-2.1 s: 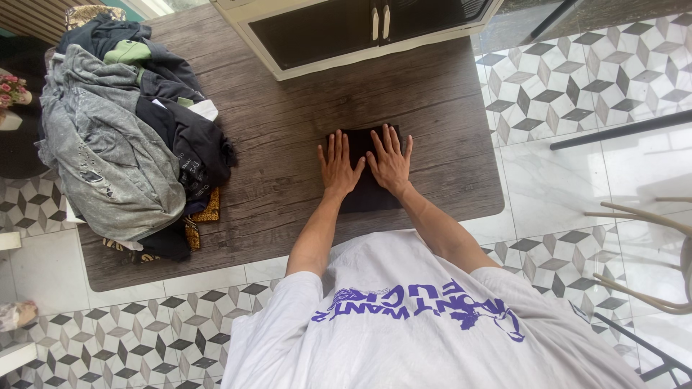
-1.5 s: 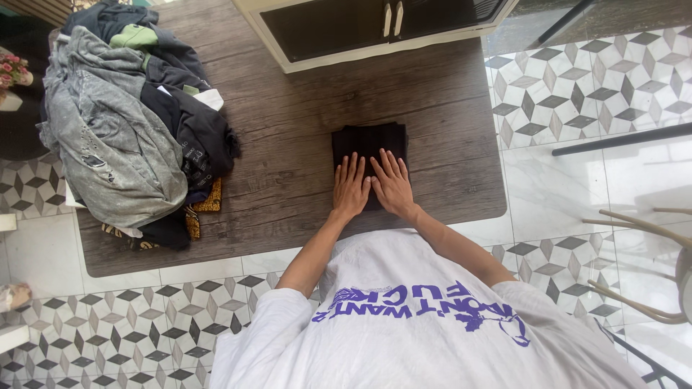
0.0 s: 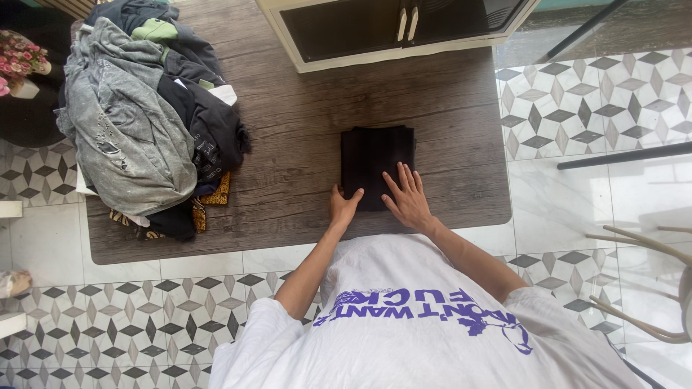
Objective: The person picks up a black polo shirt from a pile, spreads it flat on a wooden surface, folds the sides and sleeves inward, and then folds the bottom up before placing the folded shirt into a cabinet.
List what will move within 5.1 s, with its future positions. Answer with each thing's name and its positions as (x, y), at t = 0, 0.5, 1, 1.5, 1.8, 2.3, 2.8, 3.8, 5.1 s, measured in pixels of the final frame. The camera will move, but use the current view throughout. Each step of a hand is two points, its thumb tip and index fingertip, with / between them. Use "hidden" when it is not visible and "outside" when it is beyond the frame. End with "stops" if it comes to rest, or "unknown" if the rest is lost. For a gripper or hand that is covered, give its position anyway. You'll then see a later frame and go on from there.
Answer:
black polo shirt: (377, 169) (378, 168) (362, 153) (372, 159) (369, 138) (375, 159) (376, 160) (381, 159) (375, 161)
left hand: (361, 189)/(332, 181) (361, 181)/(360, 182) (359, 175)/(378, 186) (345, 160)/(347, 157) (356, 151)/(336, 131) (347, 157)/(329, 144) (341, 139)/(335, 130) (351, 133)/(342, 123) (376, 180)/(368, 158)
right hand: (382, 196)/(385, 173) (366, 214)/(366, 176) (377, 169)/(382, 142) (417, 134)/(401, 141) (405, 154)/(404, 150) (410, 176)/(419, 177) (399, 136)/(414, 119) (412, 132)/(420, 121) (381, 176)/(391, 154)

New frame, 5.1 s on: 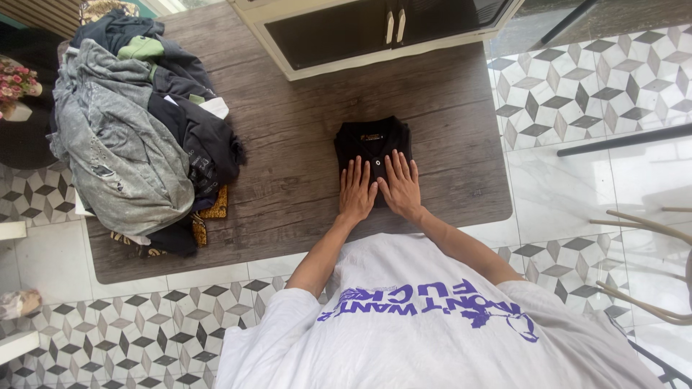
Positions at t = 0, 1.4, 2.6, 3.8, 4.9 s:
black polo shirt: (374, 162) (374, 162) (374, 162) (371, 163) (383, 124)
tinted cabinet door with white handle: (453, 17) (453, 17) (523, 63) (548, 50) (548, 50)
left hand: (376, 183)/(367, 162) (372, 193)/(357, 168) (370, 188)/(355, 165) (361, 175)/(346, 176) (364, 141)/(351, 123)
right hand: (380, 180)/(389, 157) (404, 72)/(412, 51) (526, 98)/(540, 95) (396, 174)/(412, 167) (424, 129)/(421, 112)

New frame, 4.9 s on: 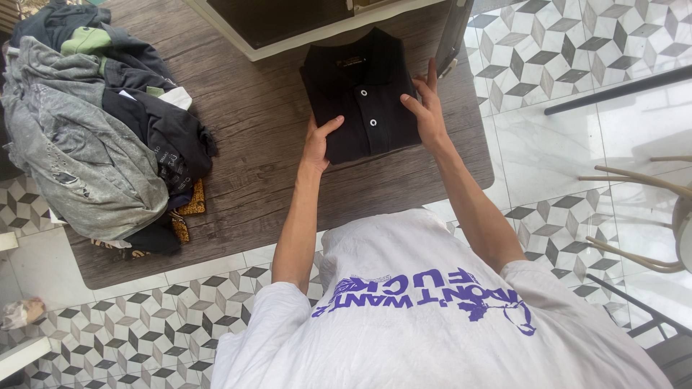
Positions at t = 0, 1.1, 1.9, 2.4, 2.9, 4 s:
black polo shirt: (361, 97) outside outside outside outside outside
left hand: (342, 119)/(328, 100) outside outside outside outside (370, 122)/(359, 110)
right hand: (405, 100)/(401, 81) outside unknown

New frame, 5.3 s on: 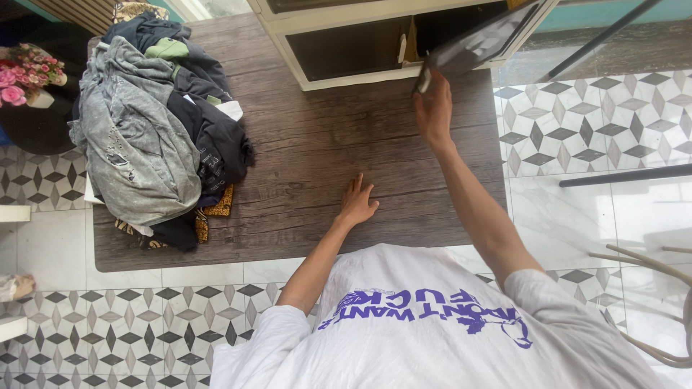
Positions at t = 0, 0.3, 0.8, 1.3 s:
tinted cabinet door with white handle: (479, 45) (478, 35) stops
right hand: (419, 92)/(434, 68) (407, 75)/(424, 39) (404, 71)/(421, 35) (393, 176)/(399, 150)

